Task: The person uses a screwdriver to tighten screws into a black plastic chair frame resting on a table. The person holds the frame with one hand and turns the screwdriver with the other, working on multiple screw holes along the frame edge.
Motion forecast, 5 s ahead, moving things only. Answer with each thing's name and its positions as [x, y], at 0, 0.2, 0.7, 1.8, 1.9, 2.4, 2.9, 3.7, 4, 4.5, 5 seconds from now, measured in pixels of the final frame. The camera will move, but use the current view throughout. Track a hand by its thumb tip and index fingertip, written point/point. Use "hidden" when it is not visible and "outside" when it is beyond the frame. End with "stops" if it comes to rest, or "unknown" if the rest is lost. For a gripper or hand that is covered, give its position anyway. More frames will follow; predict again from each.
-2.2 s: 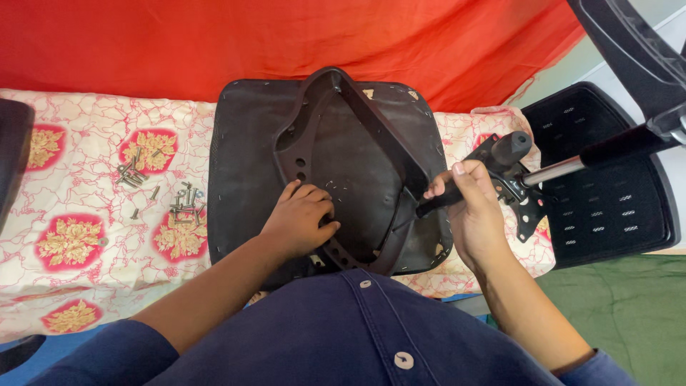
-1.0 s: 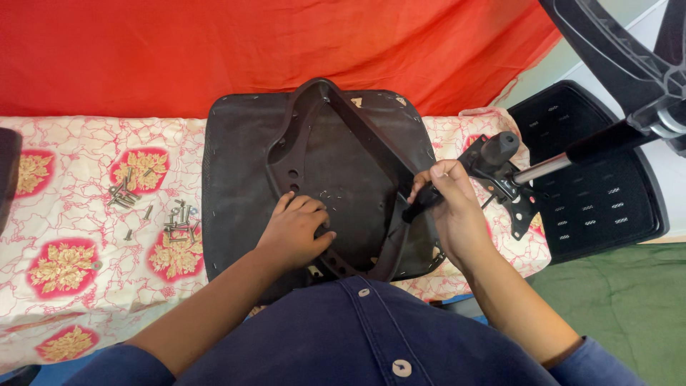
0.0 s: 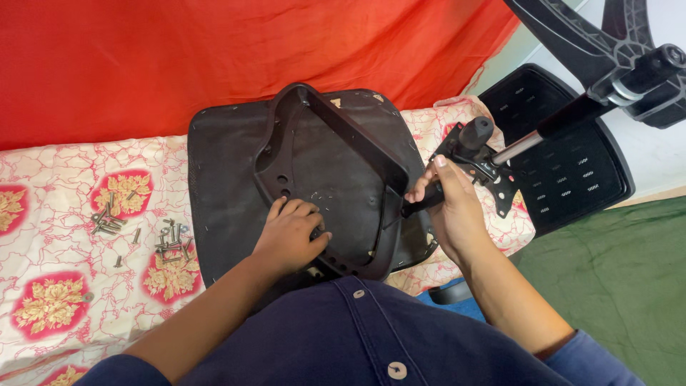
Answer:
black-handled screwdriver: [415, 207] [413, 205] [419, 205] [419, 204] [418, 205] [404, 209] [405, 209] [405, 211] [404, 212] [402, 213] [408, 210]
left hand: [328, 237]/[320, 225] [328, 238]/[320, 226] [326, 240]/[319, 230] [327, 239]/[319, 232] [328, 240]/[320, 231] [328, 239]/[319, 234] [329, 239]/[320, 230] [333, 243]/[318, 234] [332, 243]/[319, 234] [334, 244]/[322, 231] [334, 247]/[323, 240]
right hand: [442, 158]/[427, 177] [439, 161]/[430, 177] [454, 157]/[432, 184] [446, 159]/[433, 187] [448, 155]/[432, 184] [417, 165]/[402, 195] [422, 156]/[405, 185] [409, 156]/[391, 184] [405, 164]/[404, 178] [409, 159]/[388, 176] [421, 143]/[407, 170]

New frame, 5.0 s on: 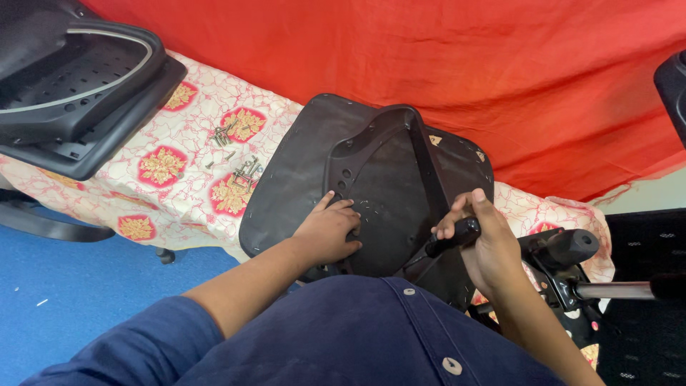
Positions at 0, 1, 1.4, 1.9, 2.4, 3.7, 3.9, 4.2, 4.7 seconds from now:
black-handled screwdriver: [438, 246] [440, 236] [435, 236] [429, 232] [438, 241] [433, 238] stops
left hand: [357, 249]/[351, 237] [357, 248]/[352, 234] [355, 244]/[346, 235] [354, 243]/[347, 233] [352, 238]/[346, 232] stops
right hand: [482, 192]/[457, 211] [477, 194]/[458, 202] [465, 205]/[456, 208] [465, 207]/[454, 205] [482, 210]/[465, 218] [477, 206]/[462, 212] [468, 209]/[450, 216] [474, 211]/[459, 218] [476, 208]/[457, 219]

